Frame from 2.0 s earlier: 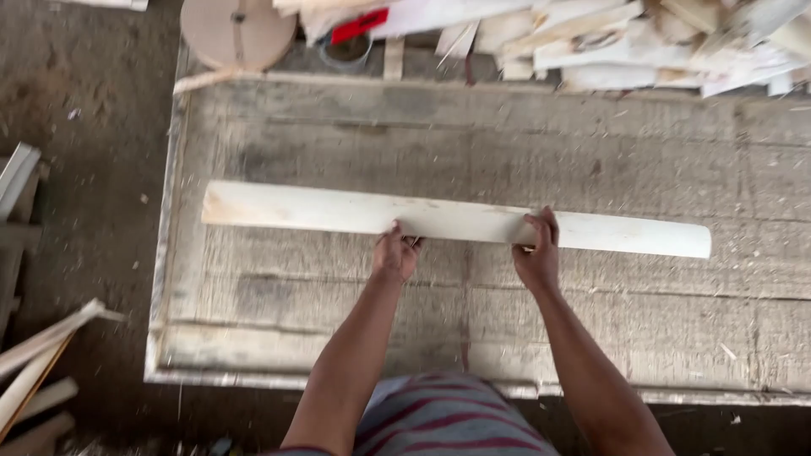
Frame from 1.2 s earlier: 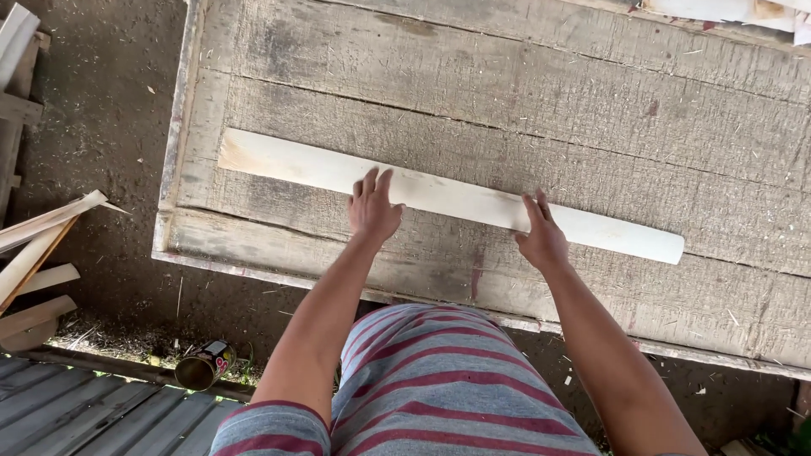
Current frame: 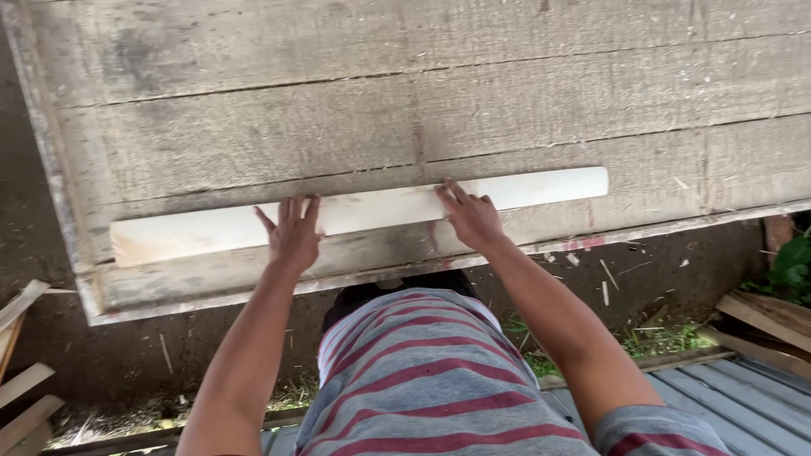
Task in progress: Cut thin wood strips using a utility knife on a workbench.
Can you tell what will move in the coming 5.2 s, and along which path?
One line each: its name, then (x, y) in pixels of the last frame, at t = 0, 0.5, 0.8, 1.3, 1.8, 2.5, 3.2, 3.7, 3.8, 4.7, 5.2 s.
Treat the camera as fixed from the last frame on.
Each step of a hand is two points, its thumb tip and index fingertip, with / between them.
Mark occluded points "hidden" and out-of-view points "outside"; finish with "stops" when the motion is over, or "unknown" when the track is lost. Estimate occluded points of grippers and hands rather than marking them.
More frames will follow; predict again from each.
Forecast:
cream wood strip with an orange-tinted end: (374, 209) (369, 233) (366, 243) (361, 249) (360, 249) (357, 249) (363, 255) stops
left hand: (317, 237)/(316, 199) (311, 263)/(306, 228) (311, 270)/(305, 235) (308, 276)/(303, 245) (303, 275)/(302, 245) (290, 273)/(279, 242) (323, 136)/(304, 104) outside outside outside outside
right hand: (449, 217)/(436, 190) (437, 241)/(427, 215) (431, 245)/(425, 224) (428, 250)/(421, 230) (427, 252)/(418, 231) (394, 257)/(399, 236) (409, 124)/(411, 114) outside outside outside outside

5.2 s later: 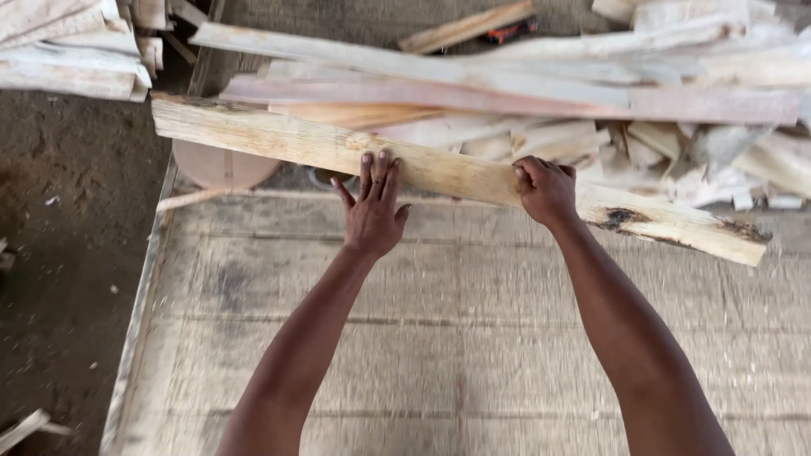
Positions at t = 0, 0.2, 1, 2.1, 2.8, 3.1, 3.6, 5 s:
pale wood strip with knots: (456, 175) (428, 267) (398, 400) (401, 383) (399, 360) (405, 358) (392, 360) (380, 357)
left hand: (407, 207)/(397, 160) (381, 296)/(367, 251) (348, 420)/(349, 371) (343, 384)/(351, 372) (347, 388)/(349, 349) (346, 391)/(352, 348) (302, 388)/(297, 347) (338, 248)/(320, 217)
right hand: (518, 168)/(516, 168) (479, 263)/(477, 257) (439, 436)/(437, 389) (455, 390)/(447, 375) (454, 395)/(448, 360) (459, 397)/(451, 361) (425, 384)/(421, 350) (349, 158)/(344, 140)

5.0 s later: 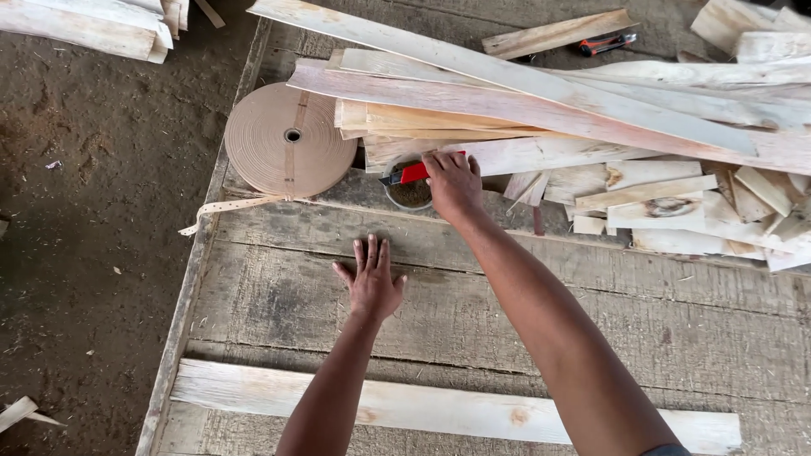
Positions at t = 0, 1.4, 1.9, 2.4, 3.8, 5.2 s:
pale wood strip with knots: (450, 412) (460, 414) (513, 436) (529, 433) (558, 442) (543, 438)
red utility knife: (416, 172) outside outside outside outside outside
left hand: (404, 278)/(385, 240) outside/(505, 432) outside/(630, 440) (654, 443)/(651, 406) (687, 448)/(698, 411) (682, 445)/(691, 408)
right hand: (429, 178)/(425, 157) outside outside outside/(703, 443) outside outside

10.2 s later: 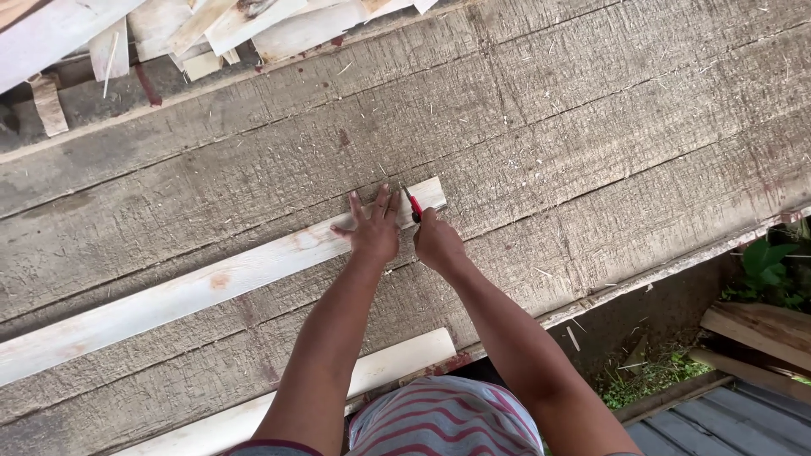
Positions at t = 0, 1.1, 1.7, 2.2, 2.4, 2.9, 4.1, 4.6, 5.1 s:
pale wood strip with knots: (188, 291) (190, 289) (189, 287) (187, 292) (186, 294) (183, 297) (178, 296) (175, 297) (170, 298)
red utility knife: (414, 205) (422, 220) (438, 247) (435, 200) (434, 197) (461, 184) (476, 188) (440, 201) (444, 188)
small square wood offcut: hidden hidden hidden hidden hidden hidden (434, 196) (412, 219) (406, 198)
left hand: (396, 229)/(395, 193) (395, 228)/(395, 194) (395, 228)/(393, 193) (393, 231)/(400, 198) (393, 230)/(401, 197) (393, 233)/(404, 200) (394, 228)/(400, 194) (389, 232)/(399, 195) (381, 212)/(374, 179)
right hand: (417, 232)/(421, 229) (428, 251)/(432, 235) (442, 278)/(447, 270) (434, 227)/(442, 201) (429, 223)/(438, 206) (440, 205)/(449, 205) (450, 199)/(461, 199) (423, 224)/(432, 223) (418, 200)/(429, 199)

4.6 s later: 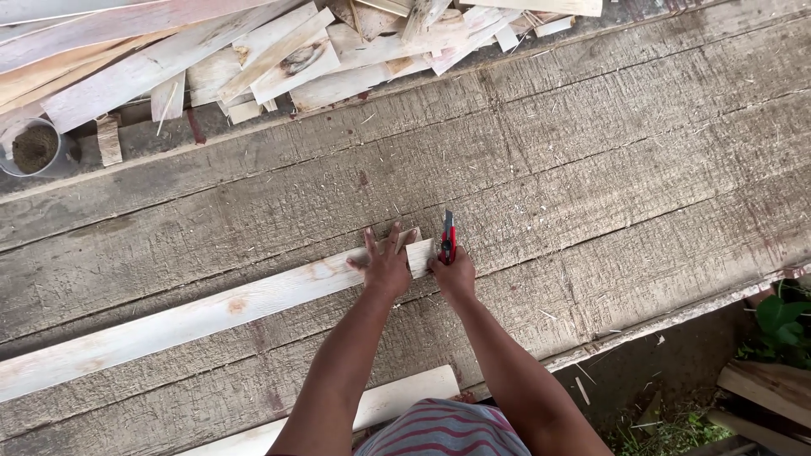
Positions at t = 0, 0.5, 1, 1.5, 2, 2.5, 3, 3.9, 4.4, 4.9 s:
pale wood strip with knots: (193, 319) (189, 319) (175, 321) (175, 321) (166, 323) (176, 323) (166, 323) (146, 251) (143, 205) (141, 187)
red utility knife: (449, 241) (452, 229) (397, 144) (283, 92) (361, 229) (275, 299) (239, 304) (226, 236) (212, 194) (212, 172)
small square wood offcut: (421, 257) (416, 236) (365, 164) (247, 107) (215, 87) stops
left hand: (399, 267)/(409, 233) (392, 248)/(387, 217) (344, 216)/(324, 189) (303, 216)/(272, 192) (282, 309)/(253, 271) (200, 348)/(180, 313) (141, 353)/(78, 344) (126, 284)/(81, 266) (127, 244)/(88, 227) (126, 229)/(83, 211)
right hand: (431, 262)/(440, 262) (428, 238)/(438, 238) (372, 157)/(387, 154) (256, 110)/(271, 107) (352, 260)/(364, 246) (287, 318)/(289, 307) (249, 319)/(253, 308) (238, 251)/(240, 238) (224, 211)/(225, 197) (223, 189)/(226, 174)

